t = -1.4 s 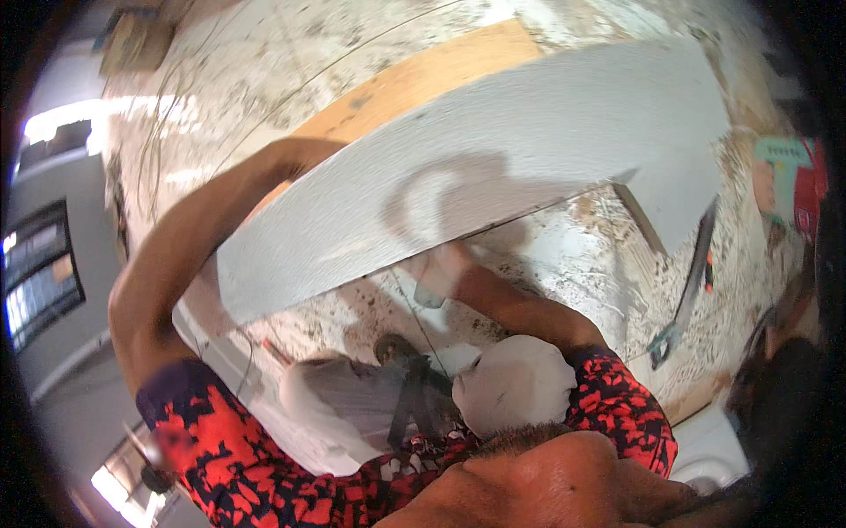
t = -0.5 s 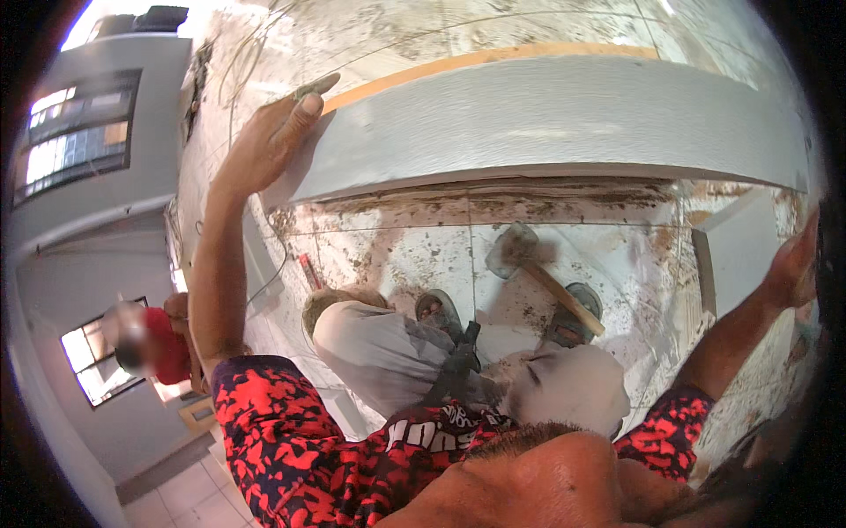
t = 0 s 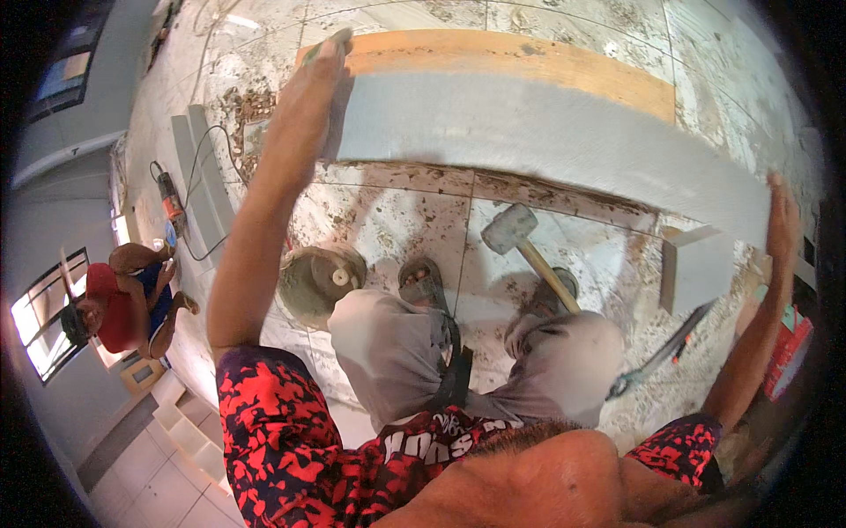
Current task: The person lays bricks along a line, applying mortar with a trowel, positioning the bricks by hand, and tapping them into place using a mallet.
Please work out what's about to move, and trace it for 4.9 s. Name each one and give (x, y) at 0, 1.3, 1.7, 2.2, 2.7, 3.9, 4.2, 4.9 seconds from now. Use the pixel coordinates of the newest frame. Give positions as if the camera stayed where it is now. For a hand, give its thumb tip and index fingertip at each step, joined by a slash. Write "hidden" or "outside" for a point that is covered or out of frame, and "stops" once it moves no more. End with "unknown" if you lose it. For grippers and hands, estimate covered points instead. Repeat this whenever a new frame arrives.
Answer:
long grey concrete block: (555, 132) (589, 172) (591, 168) (619, 205) (735, 229) (530, 145) stops
rubber mallet with wooden handle: (529, 251) (529, 251) (529, 251) (529, 251) (529, 251) (529, 251) (540, 246) (567, 284)
left hand: (323, 45)/(339, 40) (342, 91)/(340, 115) (341, 86)/(337, 115) (339, 83)/(325, 93) (336, 66)/(317, 65) (424, 446)/(424, 440) (461, 407)/(469, 398) (432, 398)/(440, 392)
right hand: (776, 178)/(777, 171) (759, 205)/(753, 199) (758, 199)/(752, 196) (755, 196)/(753, 191) (753, 181)/(756, 171) (551, 322)/(552, 311) (552, 246)/(559, 230) (553, 298)/(555, 282)

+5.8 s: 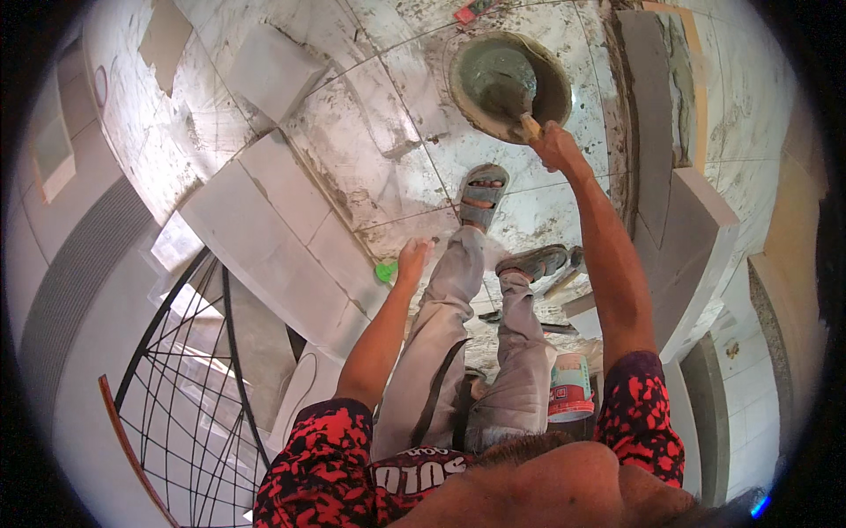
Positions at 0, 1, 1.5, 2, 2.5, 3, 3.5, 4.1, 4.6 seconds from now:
trowel with wooden handle: (521, 115) (532, 113) (532, 113) (532, 113) (544, 113) (575, 121) (603, 146) (672, 228) (673, 250)
round mortar bucket: (509, 87) (509, 87) (509, 87) (509, 87) (509, 87) (562, 97) (542, 68) stops
left hand: (425, 238)/(428, 237) (435, 218)/(449, 215) (446, 213)/(463, 207) (411, 76)/(405, 74) (487, 33)/(502, 39) (541, 52)/(551, 61) (489, 13)/(504, 16) stops
right hand: (535, 138)/(547, 134) (478, 210)/(484, 183) (497, 245)/(496, 236) (544, 178)/(560, 152) (558, 140)/(557, 124) (587, 171)/(598, 161) (576, 187)/(590, 181) (650, 248)/(648, 226) (647, 278)/(649, 254)

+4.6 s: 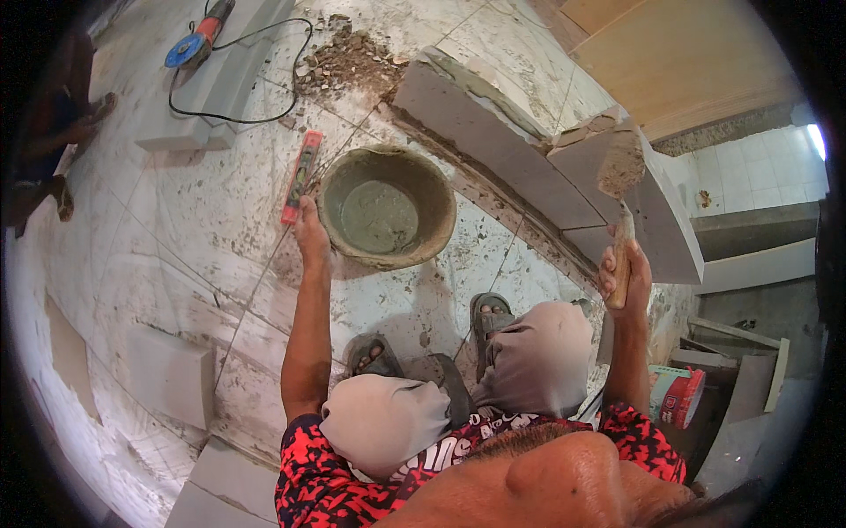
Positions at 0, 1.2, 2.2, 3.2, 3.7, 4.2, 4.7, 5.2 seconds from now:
trowel with wooden handle: (621, 191) (645, 124) (590, 148) (584, 129) (568, 144) (579, 211) (599, 146) (608, 167)
right hand: (634, 238)/(612, 226) (698, 167)/(680, 139) (640, 181)/(626, 163) (604, 147)/(607, 142) (573, 180)/(571, 175) (571, 260)/(587, 236) (627, 196)/(623, 174) (611, 212)/(607, 199)

